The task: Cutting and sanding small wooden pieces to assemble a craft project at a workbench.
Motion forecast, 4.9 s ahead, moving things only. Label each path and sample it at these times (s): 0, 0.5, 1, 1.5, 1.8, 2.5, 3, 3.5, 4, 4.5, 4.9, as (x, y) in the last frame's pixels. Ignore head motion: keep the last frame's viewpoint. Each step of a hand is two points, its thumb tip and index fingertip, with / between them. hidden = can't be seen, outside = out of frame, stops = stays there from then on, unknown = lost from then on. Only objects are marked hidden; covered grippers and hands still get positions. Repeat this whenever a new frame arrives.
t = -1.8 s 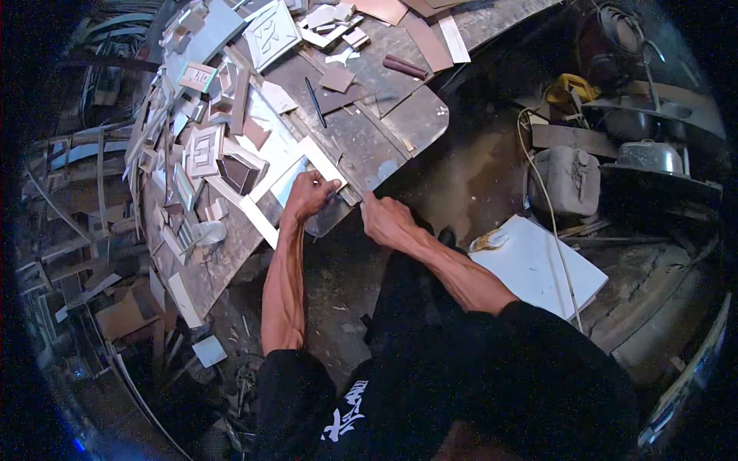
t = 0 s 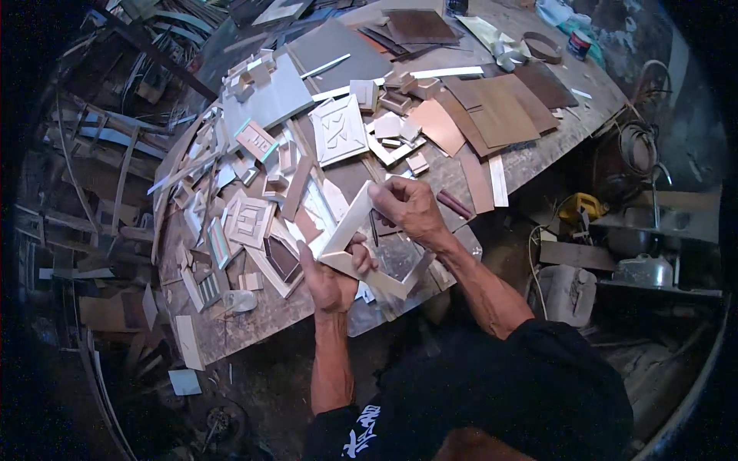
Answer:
light wooden rectangular frame: (371, 240) (379, 252) (359, 214) (366, 209) (377, 215) (362, 206) (375, 254) (381, 260) (376, 261) (391, 277) (378, 258)
dark red sandpaper roll: (454, 204) (454, 204) (416, 168) (368, 210) (397, 174) (411, 173) (404, 179) (383, 208) (398, 181) (382, 194) (395, 210)
left hand: (303, 244)/(360, 238) (352, 232)/(358, 230) (363, 222)/(368, 217) (369, 225)/(371, 211) (384, 224)/(384, 202) (395, 222)/(371, 183) (391, 214)/(350, 202) (371, 215)/(366, 197) (361, 216)/(370, 215) (396, 228)/(408, 233) (395, 249)/(392, 260)
right hand: (370, 196)/(370, 202) (409, 207)/(412, 204) (417, 187)/(409, 165) (375, 237)/(362, 210) (411, 194)/(396, 175) (413, 181)/(401, 173) (395, 198)/(391, 186) (404, 223)/(376, 198) (418, 206)/(395, 173) (382, 210)/(396, 216) (395, 229)/(420, 225)

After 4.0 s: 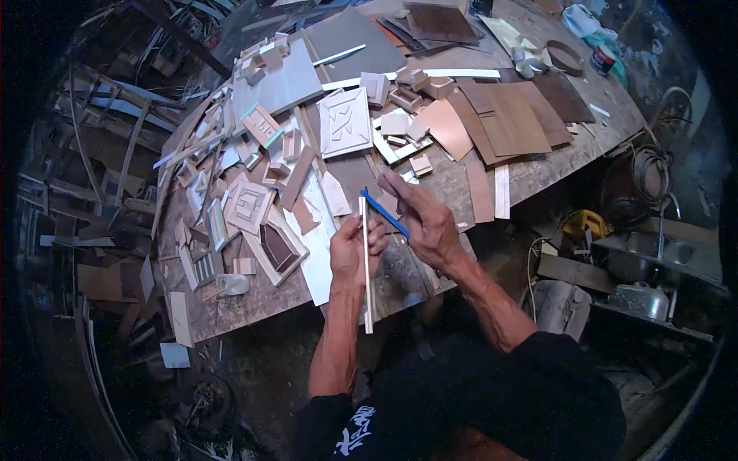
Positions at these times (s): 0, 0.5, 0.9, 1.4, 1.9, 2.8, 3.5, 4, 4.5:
light wooden rectangular frame: (366, 263) (378, 281) (368, 260) (334, 243) (328, 239) (329, 256) (330, 252) (333, 266) (334, 273)
small blue hand saw: (394, 224) (394, 224) (394, 224) (394, 224) (394, 224) (408, 229) (429, 220) (396, 286) (389, 316)
dark red sandpaper roll: (394, 187) (377, 197) (390, 214) (409, 220) (390, 249) (437, 235) (443, 242) stops
left hand: (355, 215)/(364, 216) (388, 232)/(401, 238) (386, 253)/(383, 263) (359, 247)/(354, 236) (367, 264)/(366, 255) (360, 279)/(349, 269) (361, 282)/(351, 270) (366, 296)/(355, 287) (364, 300)/(352, 295)
right hand: (414, 212)/(393, 177) (376, 213)/(390, 219) (388, 233)/(414, 231) (397, 236)/(399, 241) (380, 258)/(382, 269) (434, 256)/(437, 244) (447, 258)/(450, 249) (411, 320)/(413, 312) (403, 348)/(401, 322)

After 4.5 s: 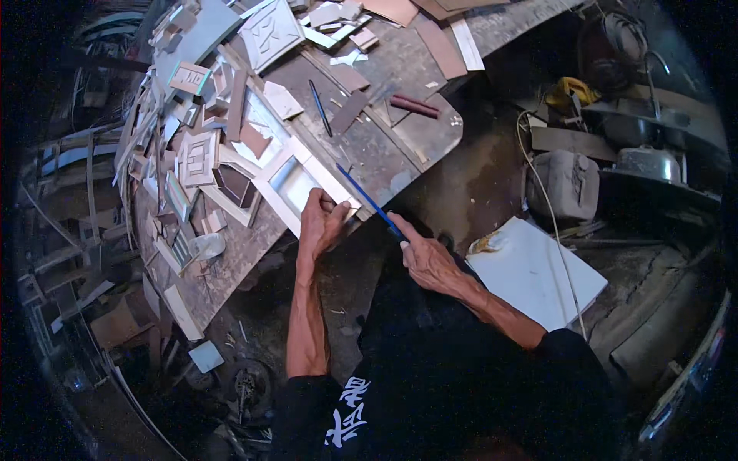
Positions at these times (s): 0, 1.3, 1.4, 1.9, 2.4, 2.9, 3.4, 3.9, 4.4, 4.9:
small blue hand saw: (376, 207) (374, 218) (373, 218) (374, 221) (375, 218) (370, 214) (379, 227) (378, 228) (376, 226) (371, 219)
right hand: (408, 248)/(396, 217) (392, 252)/(399, 249) (395, 250)/(394, 238) (405, 260)/(386, 224) (405, 259)/(390, 220) (394, 244)/(380, 214) (392, 247)/(399, 248) (390, 249)/(394, 243) (385, 247)/(391, 242) (378, 244)/(382, 237)

